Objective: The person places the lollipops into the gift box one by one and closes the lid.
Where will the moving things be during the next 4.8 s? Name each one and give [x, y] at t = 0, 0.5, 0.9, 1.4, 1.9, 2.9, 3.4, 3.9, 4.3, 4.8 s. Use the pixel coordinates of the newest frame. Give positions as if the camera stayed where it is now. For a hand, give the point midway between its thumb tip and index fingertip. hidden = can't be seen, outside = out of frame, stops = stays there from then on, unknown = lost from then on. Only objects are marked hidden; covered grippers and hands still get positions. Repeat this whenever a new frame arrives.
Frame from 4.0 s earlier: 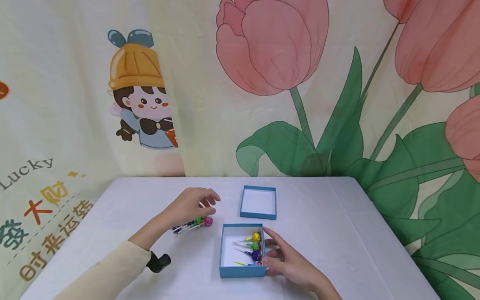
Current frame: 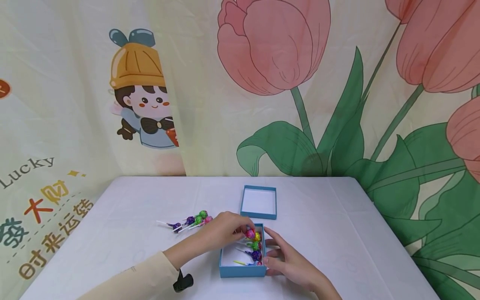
left hand: [239, 230] [239, 233] [238, 234] [238, 235] [237, 233] [197, 204] [188, 207] [192, 209] stops

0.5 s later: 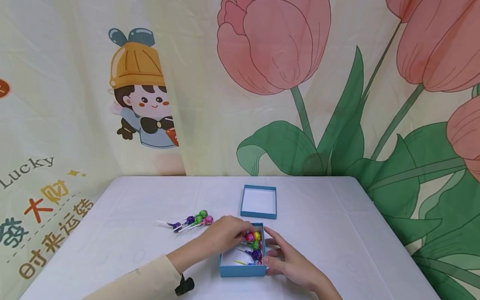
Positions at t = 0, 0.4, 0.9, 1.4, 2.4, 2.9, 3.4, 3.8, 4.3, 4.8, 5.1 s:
green lollipop: [203, 214] [203, 214] [203, 214] [203, 214] [203, 214] [203, 214] [203, 214] [203, 213] [203, 211] [208, 204] [216, 206]
left hand: [239, 232] [238, 234] [238, 235] [237, 232] [197, 204] [188, 206] [192, 209] [193, 211] [194, 209] [197, 204] [206, 206]

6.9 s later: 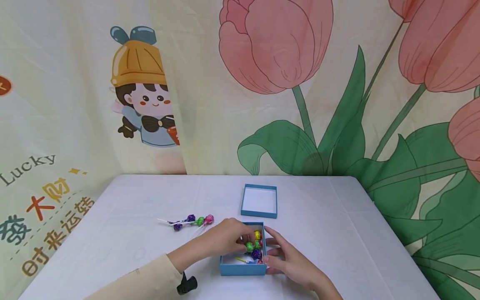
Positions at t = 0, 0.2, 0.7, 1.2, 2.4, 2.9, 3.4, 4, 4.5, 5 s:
purple lollipop: [191, 218] [191, 218] [191, 218] [191, 218] [191, 218] [191, 218] [191, 218] [190, 219] [190, 220] [202, 211]
left hand: [239, 244] [238, 245] [237, 245] [238, 246] [209, 208] [193, 209] [180, 213] [181, 216] [181, 217] [192, 209]

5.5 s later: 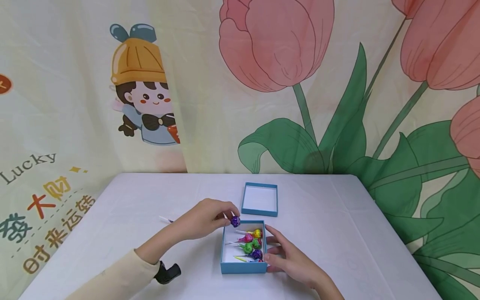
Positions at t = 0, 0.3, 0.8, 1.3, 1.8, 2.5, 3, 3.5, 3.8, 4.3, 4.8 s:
purple lollipop: [235, 221] [248, 230] [251, 246] [249, 252] [248, 255] stops
left hand: [223, 218] [236, 228] [240, 242] [238, 247] [237, 251] [234, 241] [212, 210] [189, 206] [178, 213] [167, 222] [165, 222]

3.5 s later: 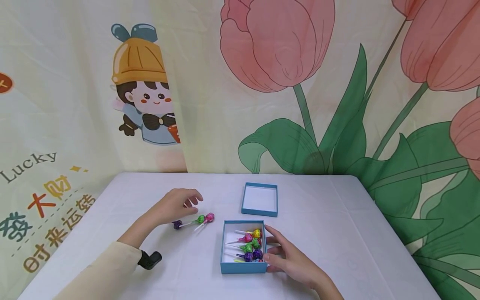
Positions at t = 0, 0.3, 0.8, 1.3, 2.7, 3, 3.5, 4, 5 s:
purple lollipop: [177, 224] [177, 224] [177, 224] [177, 223] [230, 215] [248, 221] [249, 232] [246, 238] [246, 238]
left hand: [190, 205] [178, 212] [167, 221] [165, 221] [218, 214] [234, 219] [239, 229] [236, 235] [238, 234]

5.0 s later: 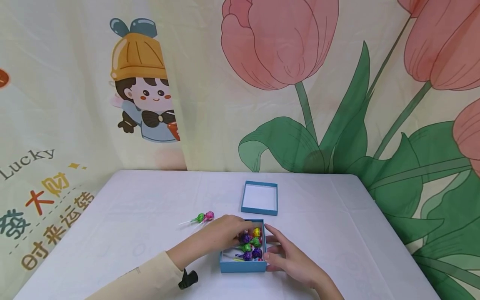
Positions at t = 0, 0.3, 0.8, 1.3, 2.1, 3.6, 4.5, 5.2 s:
green lollipop: [200, 217] [200, 217] [200, 217] [200, 217] [201, 217] [202, 210] [234, 219] [248, 234]
left hand: [238, 233] [238, 233] [225, 219] [198, 205] [190, 212] [192, 210] [222, 218] [237, 232]

